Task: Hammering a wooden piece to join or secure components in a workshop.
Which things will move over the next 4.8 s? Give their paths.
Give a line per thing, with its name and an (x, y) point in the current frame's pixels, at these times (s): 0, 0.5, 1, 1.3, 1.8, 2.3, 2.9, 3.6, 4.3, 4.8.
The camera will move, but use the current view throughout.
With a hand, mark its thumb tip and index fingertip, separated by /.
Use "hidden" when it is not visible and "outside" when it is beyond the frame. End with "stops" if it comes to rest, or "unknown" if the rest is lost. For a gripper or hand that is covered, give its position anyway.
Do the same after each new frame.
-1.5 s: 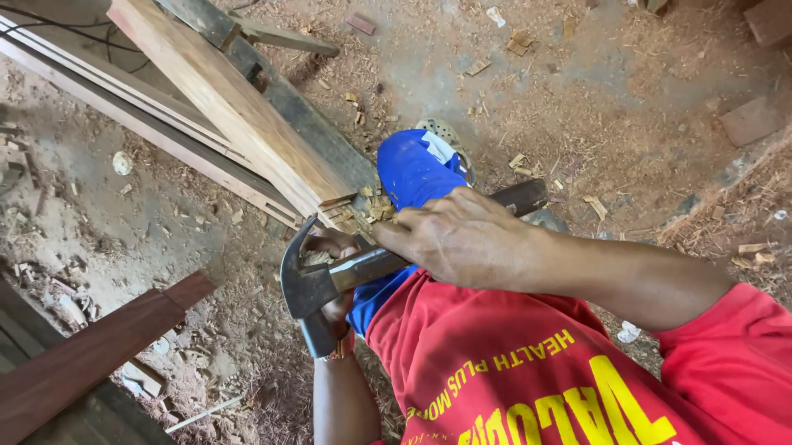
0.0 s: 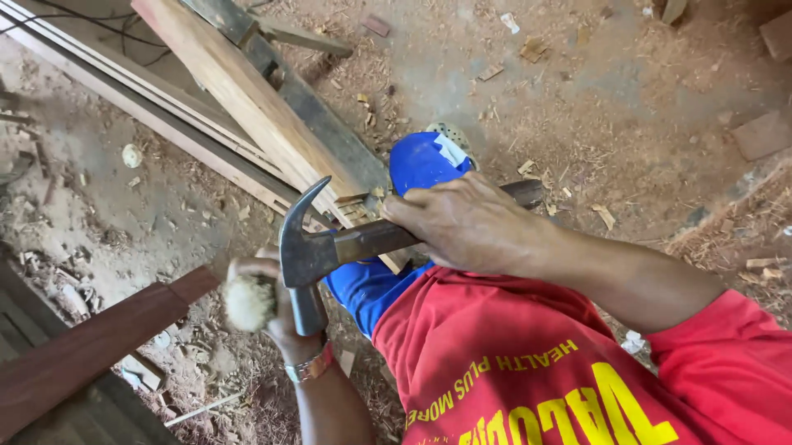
claw hammer with dark handle: (377, 237) (379, 165) (408, 140) (413, 140) (410, 151) (410, 151) (408, 163) (354, 183) (311, 229) (324, 231)
chisel with frayed wooden handle: (252, 299) (273, 218) (290, 204) (292, 205) (293, 205) (291, 208) (284, 188) (279, 196) (268, 218) (263, 230)
left hand: (256, 257)/(250, 264) (299, 204)/(287, 190) (323, 203)/(301, 190) (323, 207)/(298, 190) (323, 205)/(298, 188) (319, 207)/(292, 189) (316, 188)/(293, 172) (310, 191)/(289, 178) (310, 219)/(285, 190) (309, 210)/(273, 198)
right hand: (423, 237)/(391, 213) (414, 205)/(404, 168) (426, 194)/(425, 157) (431, 194)/(439, 160) (432, 199)/(429, 164) (431, 199)/(435, 162) (429, 206)/(439, 178) (380, 216)/(372, 186) (347, 224)/(313, 200) (357, 218)/(327, 193)

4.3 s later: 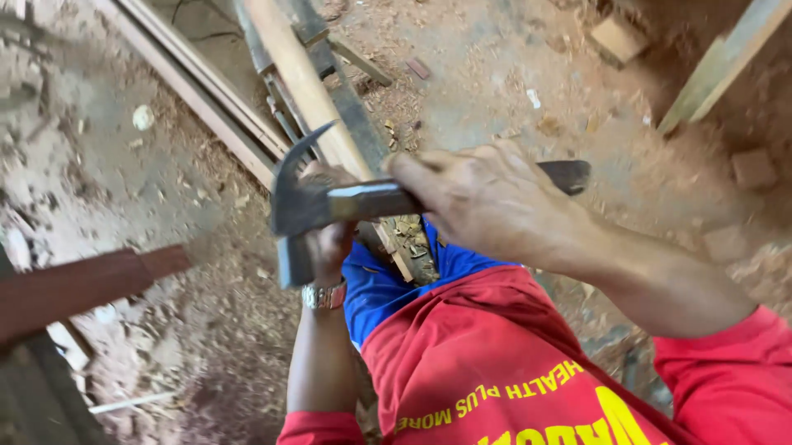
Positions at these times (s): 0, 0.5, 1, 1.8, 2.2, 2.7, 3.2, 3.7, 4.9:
claw hammer with dark handle: (390, 198) (404, 202) (398, 205) (358, 210) (388, 205) (356, 215) (388, 212) (412, 219) (439, 178)
chisel with frayed wooden handle: (313, 192) (297, 204) (298, 203) (293, 201) (296, 208) (282, 207) (315, 202) (349, 205) hidden
left hand: (360, 201)/(342, 169) (344, 200)/(317, 177) (356, 228)/(341, 196) (318, 230)/(322, 194) (281, 199)/(310, 188) (273, 216)/(290, 208) (253, 206)/(288, 203) (265, 223)/(303, 218) (381, 181)/(377, 153)
right hand: (423, 203)/(404, 171) (436, 199)/(416, 170) (428, 203)/(413, 176) (425, 208)/(400, 172) (423, 198)/(406, 172) (418, 205)/(390, 175) (425, 215)/(398, 183) (432, 205)/(417, 192) (461, 203)/(452, 164)

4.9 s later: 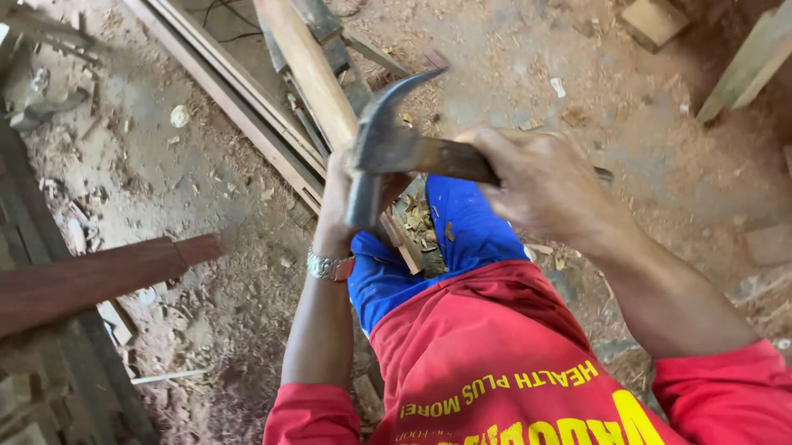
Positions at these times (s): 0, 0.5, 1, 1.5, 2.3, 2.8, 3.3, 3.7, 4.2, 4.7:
claw hammer with dark handle: (445, 157) (448, 154) (446, 162) (440, 170) (433, 172) (401, 189) (384, 197) (377, 193) (404, 191) (412, 202)
chisel with frayed wooden handle: hidden (365, 153) (361, 155) (341, 156) (338, 162) (337, 166) (336, 173) (324, 177) (325, 176) (330, 190)
left hand: (394, 162)/(391, 134) (406, 174)/(389, 125) (357, 134)/(390, 129) (339, 132)/(374, 133) (342, 141)/(376, 142) (366, 184)/(368, 166) (354, 177)/(359, 166) (321, 160)/(335, 154) (319, 159)/(329, 153) (280, 164)/(336, 148)
right hand: (468, 182)/(458, 143) (480, 182)/(467, 145) (463, 193)/(458, 147) (456, 196)/(453, 154) (449, 196)/(445, 154) (451, 200)/(431, 160) (449, 196)/(423, 160) (445, 191)/(422, 157) (444, 194)/(425, 167) (443, 199)/(432, 176)

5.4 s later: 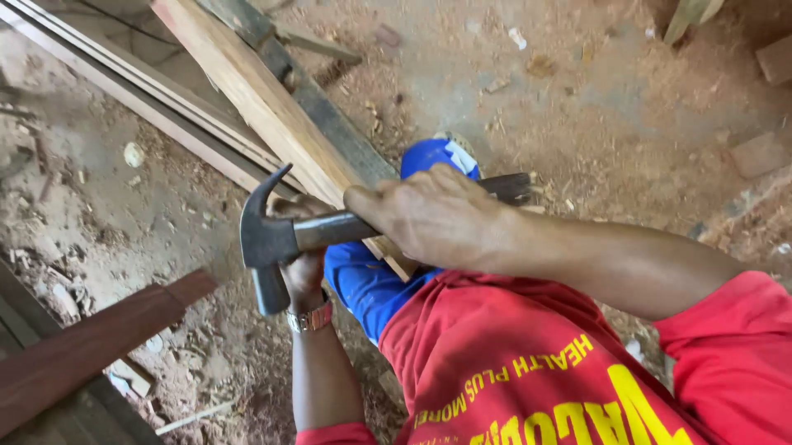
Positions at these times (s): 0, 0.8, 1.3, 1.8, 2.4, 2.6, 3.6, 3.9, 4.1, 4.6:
claw hammer with dark handle: (353, 225) (320, 283) (350, 244) (366, 239) (346, 244) (347, 243) (370, 227) (365, 228) (352, 236) (329, 233)
chisel with frayed wooden handle: (285, 234) (290, 243) (291, 231) (299, 234) (302, 227) (293, 220) (297, 222) (297, 223) (292, 229) (292, 222)
left hand: (276, 213)/(280, 208) (289, 232)/(300, 220) (280, 227)/(290, 207) (320, 226)/(314, 213) (341, 217)/(333, 216) (332, 231)/(327, 209) (288, 216)/(296, 208) (292, 212)/(296, 206) (254, 230)/(288, 210) (266, 227)/(288, 217)
right hand: (379, 224)/(359, 202) (374, 233)/(340, 219) (389, 225)/(363, 209) (402, 232)/(381, 211) (403, 238)/(366, 208) (404, 241)/(372, 212) (406, 219)/(380, 200) (389, 232)/(371, 204) (391, 231)/(371, 205) (384, 225)/(369, 202)

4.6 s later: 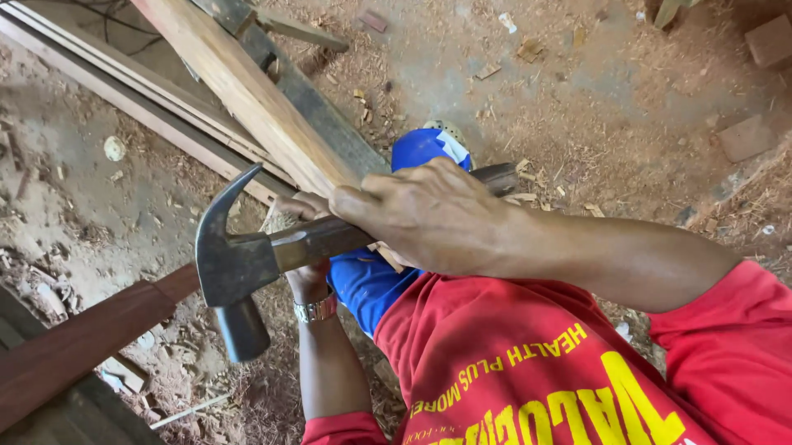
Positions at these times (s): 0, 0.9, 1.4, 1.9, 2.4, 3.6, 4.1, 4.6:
claw hammer with dark handle: (322, 237) (374, 220) (366, 226) (354, 241) (368, 234) (353, 238) (360, 226) (351, 236)
chisel with frayed wooden handle: (285, 224) (264, 250) (248, 270) (280, 242) (289, 238) (285, 239) (289, 222) (292, 232)
left hand: (259, 230)/(280, 219) (309, 261)/(319, 249) (300, 239)/(296, 230) (329, 223)/(312, 223) (331, 229)/(311, 220) (324, 245)/(316, 219) (325, 240)/(314, 216) (329, 238)/(304, 205)
right hand: (377, 227)/(361, 204) (395, 216)/(375, 200) (410, 218)/(381, 200) (400, 222)/(372, 201) (392, 214)/(378, 206) (380, 215)/(365, 200) (383, 213)/(365, 198) (379, 219)/(365, 203)

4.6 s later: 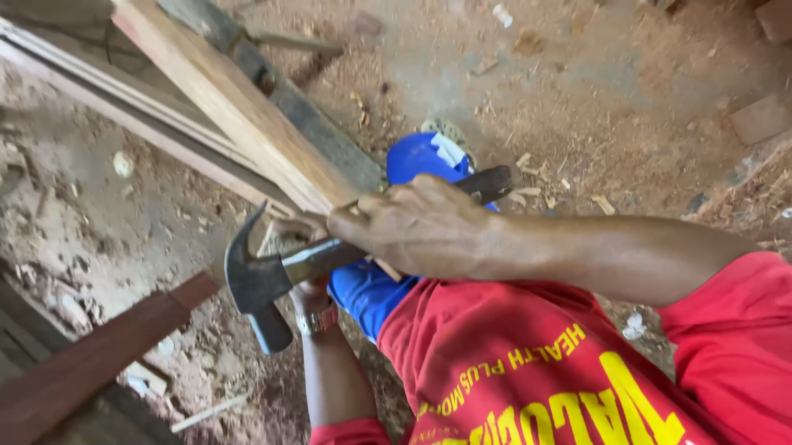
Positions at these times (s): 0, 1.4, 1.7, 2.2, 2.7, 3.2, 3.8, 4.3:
claw hammer with dark handle: (340, 250) (357, 247) (360, 243) (367, 243) (367, 251) (383, 239) (440, 214) (481, 202)
chisel with frayed wooden handle: (286, 245) (306, 245) (309, 241) (266, 306) (303, 255) (276, 307) (324, 333) (417, 347)
left hand: (323, 249)/(298, 216) (331, 254)/(307, 223) (340, 246)/(324, 233) (279, 268)/(282, 251) (276, 280)/(304, 237) (320, 269)/(300, 250) (344, 322)/(333, 316) (419, 344)/(404, 327)
right hand: (368, 231)/(353, 215) (378, 238)/(352, 215) (379, 237)/(353, 218) (394, 233)/(360, 216) (389, 244)/(353, 219) (413, 232)/(388, 216) (449, 237)/(463, 212) (470, 231)/(477, 216)

